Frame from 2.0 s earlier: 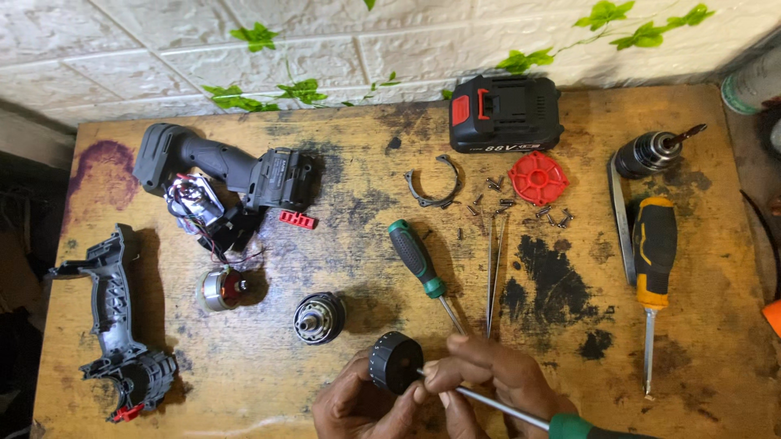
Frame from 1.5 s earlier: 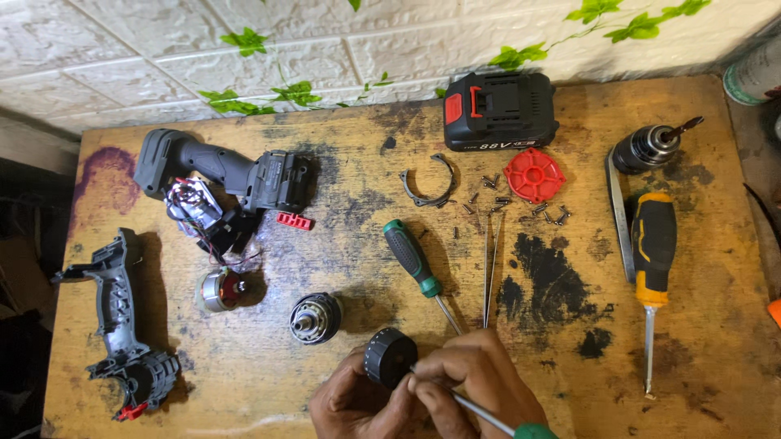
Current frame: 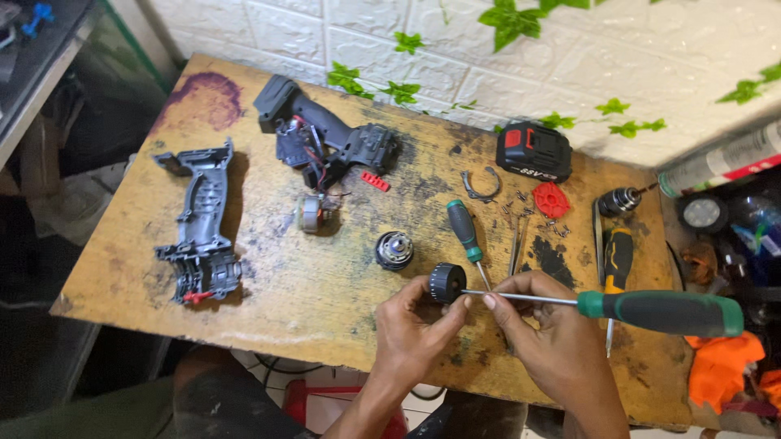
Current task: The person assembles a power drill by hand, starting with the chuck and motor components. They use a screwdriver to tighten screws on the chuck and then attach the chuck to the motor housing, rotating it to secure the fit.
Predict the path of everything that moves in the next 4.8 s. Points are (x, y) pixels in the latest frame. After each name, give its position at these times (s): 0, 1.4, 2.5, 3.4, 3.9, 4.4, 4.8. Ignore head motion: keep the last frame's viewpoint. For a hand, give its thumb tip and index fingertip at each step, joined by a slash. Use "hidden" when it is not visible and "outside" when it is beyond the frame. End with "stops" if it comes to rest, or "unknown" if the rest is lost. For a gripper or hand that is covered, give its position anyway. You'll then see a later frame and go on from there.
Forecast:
black drill clutch collar: (447, 283) (438, 281) (455, 297) (442, 295) (451, 289) stops
long green and black screwdriver: (604, 305) (602, 290) (487, 242) (475, 258) (492, 248) (506, 247) (574, 262)
left hand: (465, 300)/(455, 288) (460, 298)/(448, 288) (455, 324)/(453, 266) (444, 290)/(450, 268) (432, 292)/(448, 252) (437, 289)/(446, 261) (443, 294)/(449, 266)
right hand: (489, 297)/(493, 302) (485, 291)/(489, 284) (466, 312)/(472, 278) (448, 317)/(463, 284) (461, 305)/(466, 282) (497, 298)/(504, 273) (572, 307)/(585, 277)

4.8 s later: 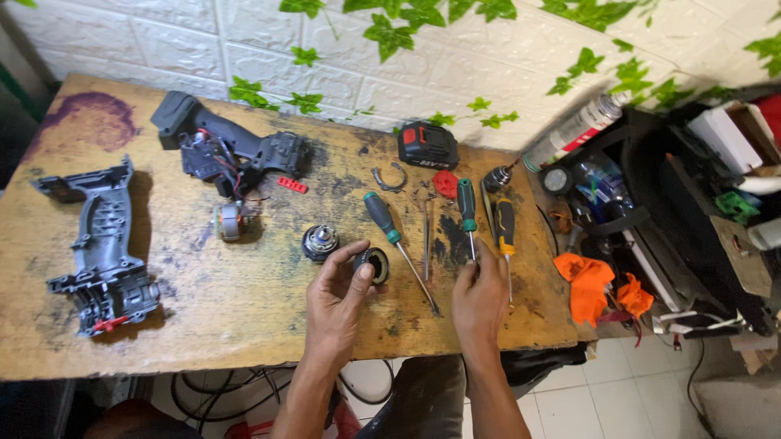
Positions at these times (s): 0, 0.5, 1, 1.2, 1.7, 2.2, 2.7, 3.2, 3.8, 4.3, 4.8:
black drill clutch collar: (372, 266) (391, 276) (391, 267) (390, 266) (392, 271) (400, 267) (408, 271) (409, 262) (410, 259) stops
cream plastic ring: (376, 265) hidden hidden hidden hidden hidden hidden hidden hidden hidden (417, 257)
left hand: (368, 268)/(369, 246) (390, 282)/(392, 255) (383, 270)/(385, 245) (382, 267)/(387, 248) (387, 263)/(395, 254) (405, 281)/(399, 251) (421, 297)/(409, 243) (419, 280)/(401, 240) (418, 281)/(408, 237) (417, 286)/(410, 235) (409, 265)/(407, 240)
right hand: (474, 265)/(479, 238) (462, 264)/(457, 253) (403, 286)/(392, 277) (401, 282)/(397, 282) (397, 283)/(397, 284) (403, 282)/(405, 286) (414, 273)/(403, 279) (419, 264)/(410, 265) (424, 261)/(417, 265) (420, 259)/(410, 262) (419, 260)/(410, 263)

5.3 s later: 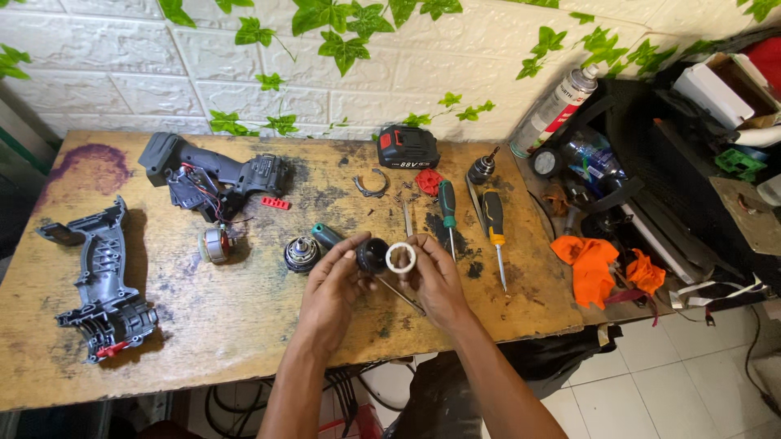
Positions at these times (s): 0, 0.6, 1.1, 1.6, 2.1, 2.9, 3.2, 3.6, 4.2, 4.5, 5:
black drill clutch collar: (372, 256) (369, 256) (377, 263) (377, 263) (366, 266) (365, 271) (363, 269) (367, 270) (373, 266) (373, 267) (366, 270)
cream plastic ring: (400, 257) (396, 246) stops
left hand: (351, 256)/(365, 234) (350, 257)/(360, 235) (371, 269)/(370, 241) (374, 271)/(373, 242) (381, 276)/(367, 244) (376, 268)/(365, 248) (375, 266)/(369, 243) (372, 265)/(370, 242) (377, 274)/(373, 238) (387, 293)/(372, 242) (382, 287)/(360, 244)
right hand: (415, 250)/(400, 250) (404, 243)/(401, 237) (389, 266)/(388, 261) (394, 265)/(387, 261) (389, 261)/(377, 252) (396, 263)/(382, 253) (390, 269)/(386, 253) (389, 272)/(392, 252) (402, 267)/(398, 255) (397, 262)/(396, 253) (398, 260)/(383, 237)

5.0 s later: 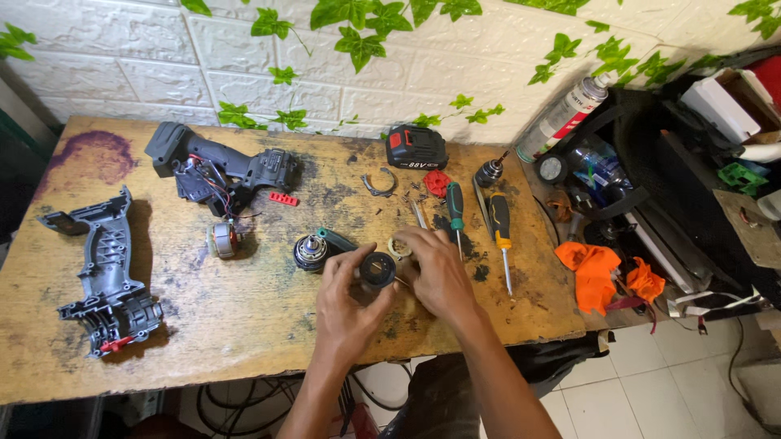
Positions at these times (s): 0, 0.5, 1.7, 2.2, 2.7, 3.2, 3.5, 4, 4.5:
black drill clutch collar: (377, 270) (369, 277) (372, 281) (372, 280) (374, 281) (375, 283) (376, 284) (375, 283) (379, 288)
cream plastic ring: (400, 246) (408, 229) (368, 288) (375, 288) (368, 286) (376, 283) (376, 285) (375, 283) (384, 288)
left hand: (393, 288)/(372, 244) (384, 292)/(366, 255) (384, 298)/(366, 255) (385, 299)/(368, 256) (383, 303)/(371, 256) (387, 304)/(375, 257) (386, 304)/(376, 256) (380, 303)/(373, 255) (395, 318)/(379, 268)
right hand: (407, 261)/(393, 237) (404, 244)/(411, 214) (378, 308)/(376, 302) (387, 273)/(378, 266) (389, 286)/(378, 283) (388, 294)/(396, 297) (386, 300)/(395, 299) (385, 295)/(385, 296) (395, 302)/(388, 299)

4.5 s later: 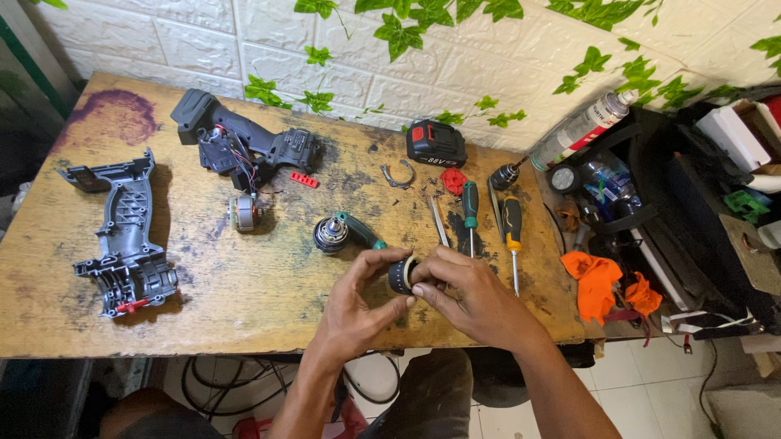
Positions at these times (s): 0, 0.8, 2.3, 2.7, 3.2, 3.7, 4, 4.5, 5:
black drill clutch collar: (402, 274) (409, 275) (398, 290) (408, 279) (396, 272) (392, 267) (395, 266) stops
left hand: (414, 305)/(403, 255) (410, 296)/(410, 244) (389, 272)/(412, 266) (402, 284)/(415, 258) (386, 272)/(402, 258) (379, 268)/(398, 246) (386, 273)/(399, 246) stops
right hand: (418, 289)/(410, 285) (422, 294)/(425, 295) (402, 307)/(398, 305) (413, 294)/(403, 302) (419, 284)/(414, 277) (405, 287)/(401, 266) (399, 294)/(391, 275) (409, 289)/(398, 294) (421, 284)/(409, 262)

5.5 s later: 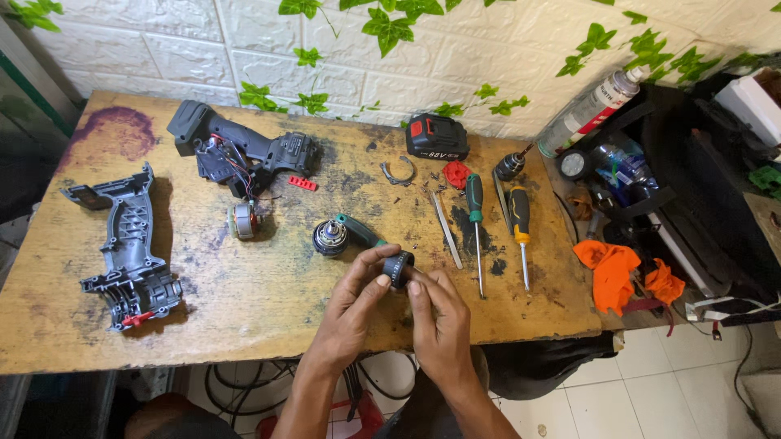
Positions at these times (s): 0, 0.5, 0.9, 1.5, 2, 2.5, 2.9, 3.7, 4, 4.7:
black drill clutch collar: (398, 268) (397, 270) (401, 271) (406, 276) (423, 263) (432, 255) (393, 206) (346, 221) (358, 214) (330, 226)
left hand: (386, 278)/(398, 249) (386, 283)/(395, 255) (389, 282)/(403, 253) (402, 289)/(394, 243) (354, 277)/(338, 248) (345, 266)/(317, 208) (340, 260)/(323, 214) (332, 259)/(321, 221) (341, 257)/(316, 213) (328, 255)/(316, 219)
right hand: (414, 287)/(400, 267) (408, 282)/(402, 274) (404, 282)/(397, 278) (389, 293)/(407, 245) (397, 274)/(425, 240) (412, 266)/(438, 237) (379, 222)/(400, 184) (339, 241)/(348, 200) (352, 233)/(359, 196) (324, 245)/(332, 201)

